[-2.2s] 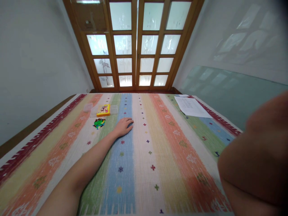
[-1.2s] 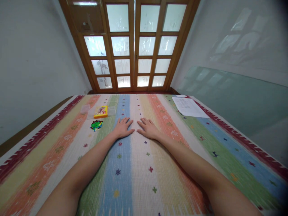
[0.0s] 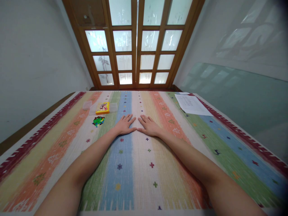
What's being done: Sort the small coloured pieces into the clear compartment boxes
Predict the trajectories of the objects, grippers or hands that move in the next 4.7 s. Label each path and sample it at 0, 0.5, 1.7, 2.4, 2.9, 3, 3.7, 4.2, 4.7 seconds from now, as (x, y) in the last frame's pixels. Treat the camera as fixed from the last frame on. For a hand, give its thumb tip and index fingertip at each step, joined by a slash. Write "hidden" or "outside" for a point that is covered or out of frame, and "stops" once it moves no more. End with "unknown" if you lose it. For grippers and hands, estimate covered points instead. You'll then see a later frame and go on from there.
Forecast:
pile of small coloured pieces: (99, 121) (99, 121) (100, 120) (124, 121) (137, 123) (136, 122) stops
yellow hinged box: (103, 108) (103, 108) (103, 108) (103, 108) (103, 108) (103, 108) (103, 108) (106, 107) (124, 107)
clear rectangular hinged box: (113, 107) (113, 107) (113, 107) (113, 107) (113, 107) (113, 107) (113, 107) (116, 107) (135, 108)
clear plastic box: (87, 105) (87, 105) (87, 105) (87, 105) (87, 105) (87, 105) (92, 105) (94, 105) (114, 103)
flat clear plastic box: (93, 110) (93, 110) (93, 110) (93, 110) (93, 110) (93, 110) (93, 110) (97, 110) (117, 108)
right hand: (137, 129)/(138, 119) (137, 130)/(138, 119) (141, 125)/(140, 126) (142, 124)/(141, 125) (147, 118)/(146, 122) (146, 118)/(145, 122) (124, 115)/(123, 114) (113, 115)/(113, 108) (133, 113)/(132, 108)

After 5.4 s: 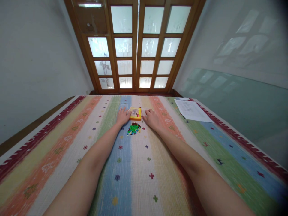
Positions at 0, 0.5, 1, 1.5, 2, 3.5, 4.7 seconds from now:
yellow hinged box: (135, 114) (135, 114) (135, 113) (138, 113) (138, 114) (140, 113) (142, 112)
clear rectangular hinged box: (148, 113) (152, 113) (154, 114) stops
left hand: (131, 112)/(129, 111) (113, 112)/(115, 109) (120, 128)/(122, 123) (124, 128)/(126, 125) (126, 128)/(126, 122) (128, 117)/(131, 113) (125, 112)/(125, 108)
right hand: (144, 116)/(146, 114) (152, 116)/(150, 113) (140, 120)/(138, 115) (138, 120)/(140, 117) (141, 119)/(138, 116) (147, 119)/(145, 115) (131, 115)/(131, 109)

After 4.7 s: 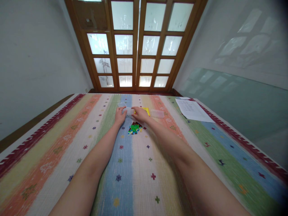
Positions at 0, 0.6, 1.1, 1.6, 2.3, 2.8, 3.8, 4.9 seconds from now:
clear rectangular hinged box: (157, 113) (157, 113) (157, 113) (157, 113) (157, 113) (157, 113) hidden (145, 116)
flat clear plastic box: (122, 112) (120, 113) (112, 113) (114, 116) stops
left hand: (126, 111)/(126, 107) (129, 114)/(127, 110) (116, 111)/(117, 109) (125, 115)/(127, 111) (125, 115)/(125, 111) (126, 116)/(127, 111) (129, 116)/(131, 112) (145, 120)/(143, 109)
right hand: (132, 115)/(131, 108) (133, 111)/(138, 109) (134, 117)/(135, 111) (132, 115)/(133, 111) (136, 115)/(138, 110) (142, 118)/(139, 111) unknown

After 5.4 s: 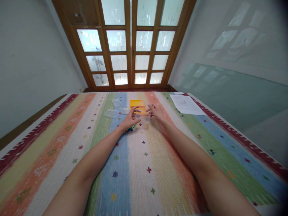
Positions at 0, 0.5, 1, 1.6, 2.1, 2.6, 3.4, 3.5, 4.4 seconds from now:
clear rectangular hinged box: (143, 117) (139, 110) (144, 107) (152, 109) stops
small clear box with white label: (125, 111) (125, 111) (125, 111) (125, 111) (127, 112) (134, 112) (137, 114) stops
left hand: (141, 120)/(139, 106) (137, 115)/(132, 103) (132, 113)/(131, 104) (125, 115)/(125, 109) (125, 114)/(125, 110) (134, 113)/(132, 106) (134, 108)/(138, 111) (134, 109)/(137, 112) (139, 113)/(136, 109)
right hand: (149, 104)/(147, 107) (144, 109)/(144, 106) (149, 110)/(149, 108) (157, 112)/(156, 111) (154, 112)/(154, 114) (144, 112)/(143, 109) (139, 117)/(135, 109) (140, 116)/(135, 109) (141, 113)/(140, 111)

